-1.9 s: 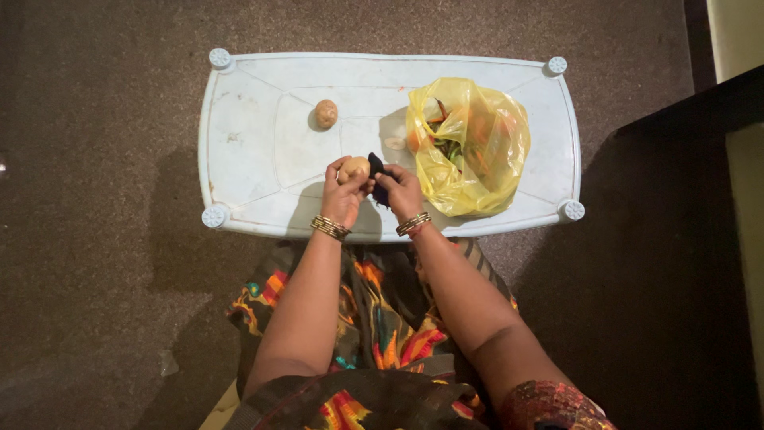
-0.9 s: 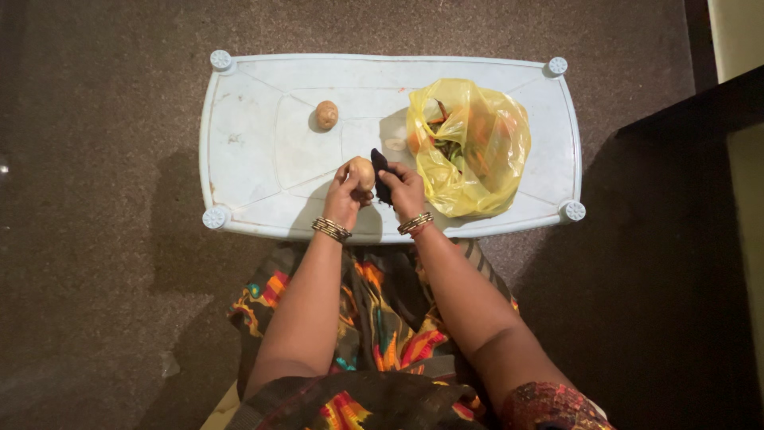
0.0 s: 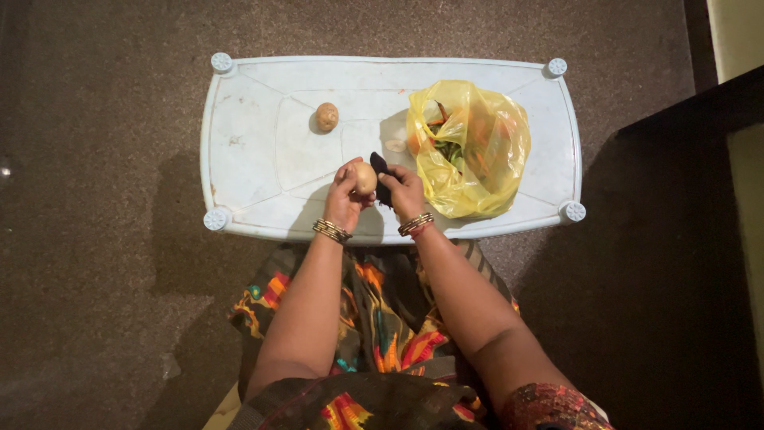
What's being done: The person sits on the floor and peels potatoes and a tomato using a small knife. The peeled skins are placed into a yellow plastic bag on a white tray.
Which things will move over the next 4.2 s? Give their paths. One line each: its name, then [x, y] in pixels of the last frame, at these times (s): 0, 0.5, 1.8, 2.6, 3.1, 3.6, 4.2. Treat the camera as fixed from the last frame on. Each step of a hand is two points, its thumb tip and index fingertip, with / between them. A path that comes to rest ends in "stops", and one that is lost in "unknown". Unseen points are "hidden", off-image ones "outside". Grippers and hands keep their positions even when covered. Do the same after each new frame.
left hand: [349, 166]/[359, 160] [344, 166]/[355, 158] [354, 167]/[352, 166] [347, 162]/[366, 176] [335, 162]/[356, 172] stops

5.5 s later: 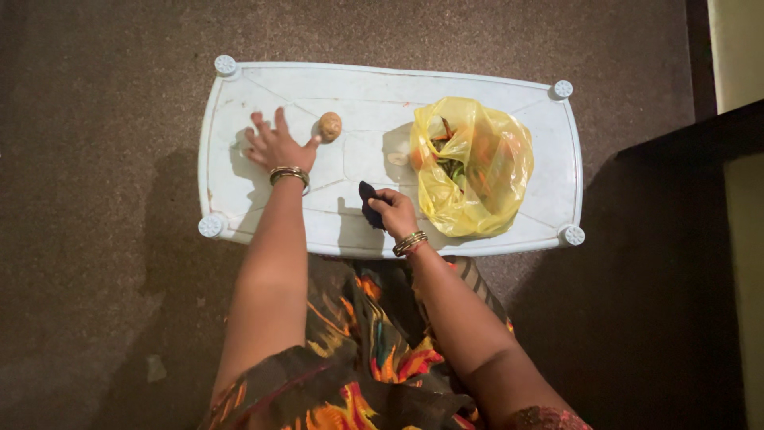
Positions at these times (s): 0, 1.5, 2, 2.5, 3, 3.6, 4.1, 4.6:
oblong tan potato: hidden hidden hidden hidden [486, 217] [486, 217] [487, 215] [417, 211]
small black cloth: [371, 204] [439, 173] [434, 191] [453, 211] [470, 208] [507, 207] [459, 208] [405, 209]
yellow plastic bag of vegetables: [472, 165] [474, 158] [478, 154] [479, 164] [488, 163] [507, 165] [510, 172] [491, 190]
left hand: [317, 141]/[277, 109] [364, 190]/[336, 159] [384, 210]/[365, 186] [388, 211]/[372, 190] [391, 212]/[375, 191] [395, 208]/[379, 189] [395, 205]/[379, 190] [380, 188]/[384, 186]
right hand: [371, 201]/[369, 198] [445, 169]/[448, 163] [443, 176]/[448, 167] [444, 201]/[487, 174] [477, 194]/[508, 175] [519, 185]/[530, 176] [468, 179]/[484, 172] [402, 183]/[425, 163]

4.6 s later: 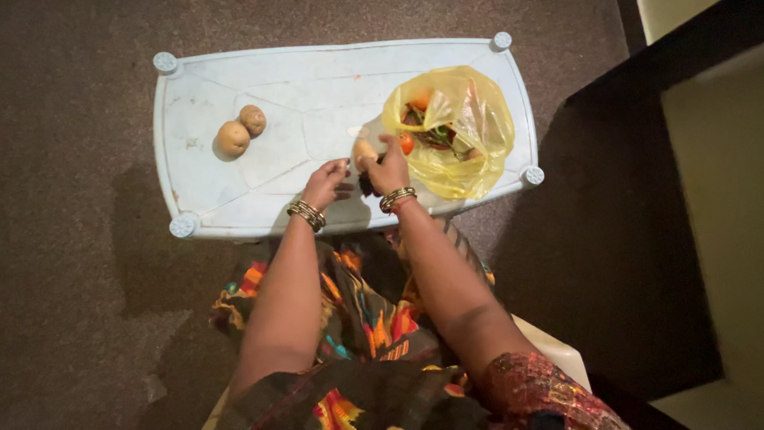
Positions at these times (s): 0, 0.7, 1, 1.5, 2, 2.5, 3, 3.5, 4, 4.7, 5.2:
oblong tan potato: [364, 153] [299, 160] [301, 169] [295, 164] [294, 162] [311, 177] [292, 168] [291, 168] [292, 170] [285, 165] [290, 172]
small black cloth: [369, 182] [355, 176] [355, 178] [360, 174] [359, 183] [363, 170] [345, 172] [342, 177] [341, 178] [346, 180] [351, 170]
left hand: [343, 165]/[347, 164] [293, 156]/[315, 155] [294, 159]/[312, 163] [290, 157]/[314, 156] [289, 156]/[315, 155] [322, 165]/[339, 175] [296, 154]/[311, 164] [299, 153]/[309, 159] [298, 151]/[306, 160] [289, 151]/[306, 161] [294, 154]/[309, 166]
right hand: [362, 156]/[382, 134] [361, 159]/[356, 134] [369, 157]/[353, 129] [366, 166]/[361, 138] [356, 172]/[352, 156] [368, 151]/[365, 135] [354, 168]/[351, 146] [351, 180]/[349, 155] [353, 168]/[352, 165] [354, 159]/[351, 158] [360, 156]/[360, 159]

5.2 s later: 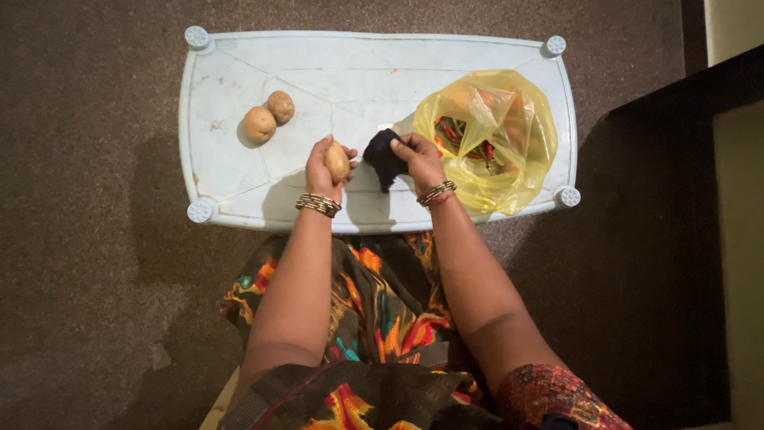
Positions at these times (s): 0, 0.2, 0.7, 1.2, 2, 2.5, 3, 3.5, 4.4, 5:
oblong tan potato: [337, 162] [346, 165] [346, 165] [336, 160] [318, 153] [320, 155] [331, 159] [338, 154] [353, 168] [353, 164]
small black cloth: [383, 156] [384, 155] [378, 163] [376, 164] [353, 201] [343, 209] [356, 165] [341, 171] [365, 155] [367, 152]
left hand: [328, 136]/[342, 150] [338, 140]/[352, 154] [338, 140]/[355, 154] [318, 137]/[340, 144] [299, 134]/[320, 141] [298, 134]/[318, 140] [314, 136]/[329, 142] [324, 138]/[333, 147] [344, 146]/[353, 145] [344, 140]/[353, 146]
right hand: [395, 143]/[394, 146] [394, 144]/[392, 143] [385, 156]/[382, 147] [383, 165]/[382, 143] [382, 155]/[385, 144] [349, 221]/[340, 199] [356, 162]/[356, 154] [349, 170]/[348, 157] [368, 146]/[367, 143] [372, 142]/[367, 142]

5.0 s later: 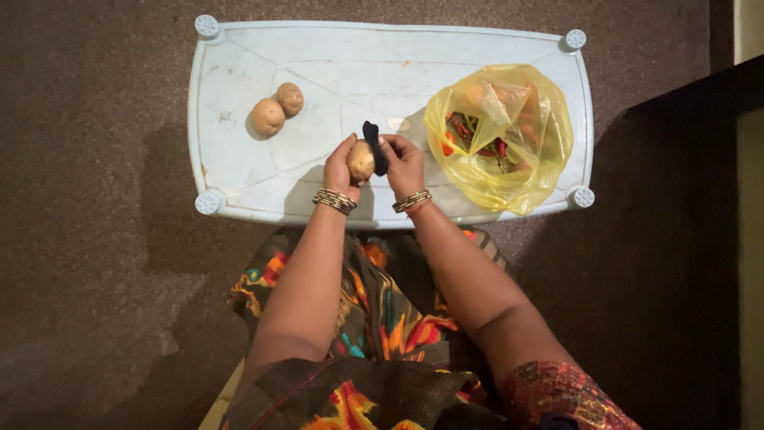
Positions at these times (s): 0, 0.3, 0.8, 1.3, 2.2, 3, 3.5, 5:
oblong tan potato: [361, 160] [354, 157] [344, 157] [344, 153] [349, 156] [348, 155] [350, 154] [355, 154]
small black cloth: [375, 148] [366, 153] [359, 150] [385, 143] [364, 150] [360, 148] [362, 147] [370, 143]
left hand: [351, 135]/[361, 142] [341, 138]/[351, 138] [330, 137]/[342, 135] [328, 131]/[347, 140] [336, 133]/[350, 138] [334, 132]/[349, 147] [337, 134]/[352, 141] [344, 136]/[358, 146]
right hand: [380, 138]/[375, 138] [374, 144]/[374, 140] [360, 163]/[364, 144] [390, 137]/[385, 134] [359, 164]/[362, 135] [371, 158]/[364, 142] [375, 158]/[367, 142] [378, 153]/[374, 138]

